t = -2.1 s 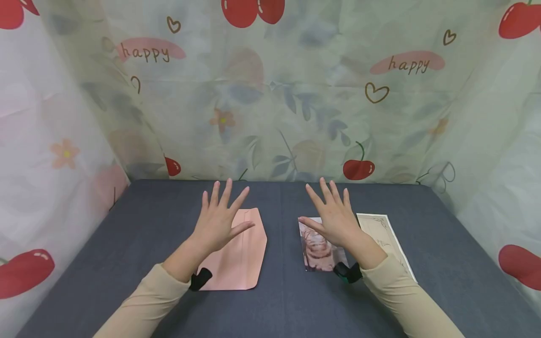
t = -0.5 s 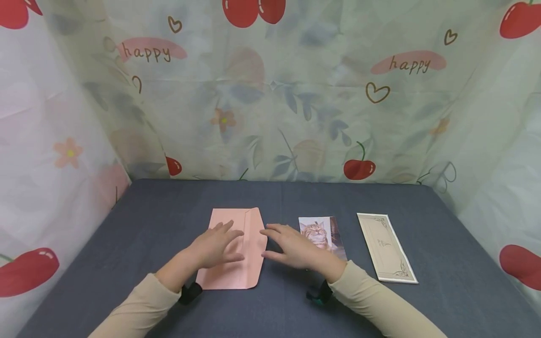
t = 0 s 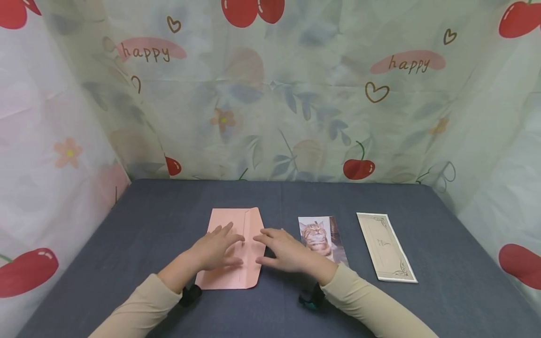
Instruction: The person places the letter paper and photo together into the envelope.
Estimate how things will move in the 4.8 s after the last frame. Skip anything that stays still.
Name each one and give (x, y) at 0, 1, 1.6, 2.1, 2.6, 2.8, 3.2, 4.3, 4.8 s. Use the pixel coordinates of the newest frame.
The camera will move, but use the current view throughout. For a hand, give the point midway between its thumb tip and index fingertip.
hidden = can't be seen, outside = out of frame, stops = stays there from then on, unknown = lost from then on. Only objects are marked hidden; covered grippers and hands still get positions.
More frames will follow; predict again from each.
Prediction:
right hand: (256, 246) (254, 254) (254, 257) (254, 256) (255, 256) (255, 255) (258, 249) (302, 230) (327, 226)

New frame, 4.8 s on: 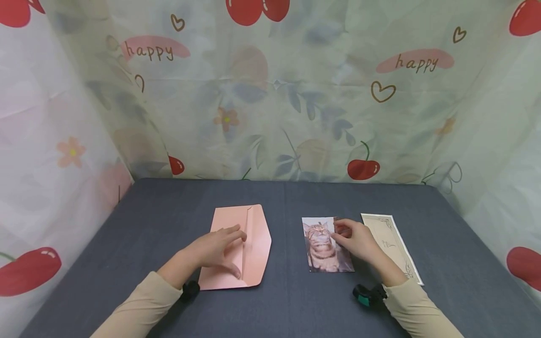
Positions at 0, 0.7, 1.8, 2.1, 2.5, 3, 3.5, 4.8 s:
cat photo: (326, 244) (326, 244) (327, 244) (326, 243) (326, 242) (326, 240) (323, 236) (304, 232)
right hand: (331, 227) (339, 231) (338, 234) (340, 234) (340, 232) (340, 228) (337, 225) (320, 218)

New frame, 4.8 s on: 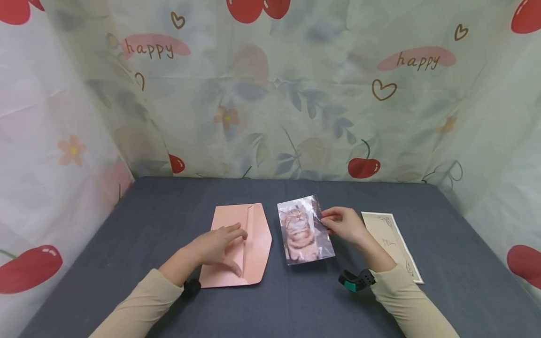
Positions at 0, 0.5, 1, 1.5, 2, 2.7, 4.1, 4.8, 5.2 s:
cat photo: (304, 230) (299, 231) (292, 232) (289, 234) (283, 236) (276, 237) (266, 239) (261, 239) (258, 240)
right hand: (320, 217) (315, 217) (308, 218) (304, 220) (299, 221) (292, 222) (283, 224) (278, 225) (276, 225)

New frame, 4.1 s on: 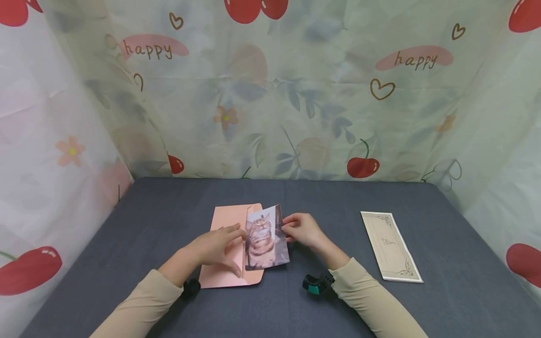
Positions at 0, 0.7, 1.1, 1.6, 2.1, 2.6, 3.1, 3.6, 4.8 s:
cat photo: (265, 238) (260, 239) (258, 240) (253, 239) (250, 239) (248, 240) (246, 240) (245, 240) (251, 241)
right hand: (282, 224) (277, 225) (275, 225) (272, 224) (269, 225) (267, 225) (266, 225) (264, 225) (258, 228)

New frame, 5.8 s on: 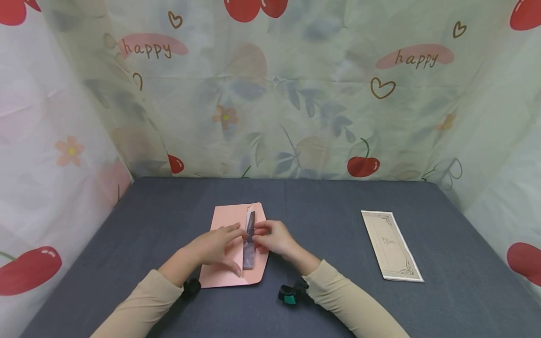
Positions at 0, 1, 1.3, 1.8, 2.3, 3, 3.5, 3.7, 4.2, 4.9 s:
right hand: (254, 230) (251, 230) (250, 230) (249, 230) (249, 230) (249, 232) (255, 233) (260, 232) (279, 228) (319, 224)

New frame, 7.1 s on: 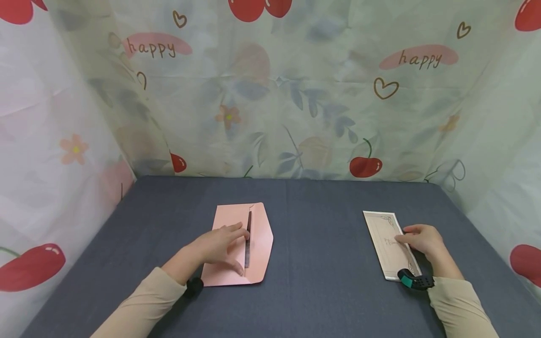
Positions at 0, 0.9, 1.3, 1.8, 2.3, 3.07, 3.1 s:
cream letter paper with ornate border: (391, 244) (391, 243) (391, 242) (389, 240) (385, 236) (373, 229) (373, 229)
right hand: (397, 231) (396, 235) (399, 233) (398, 228) (393, 223) (381, 213) (381, 212)

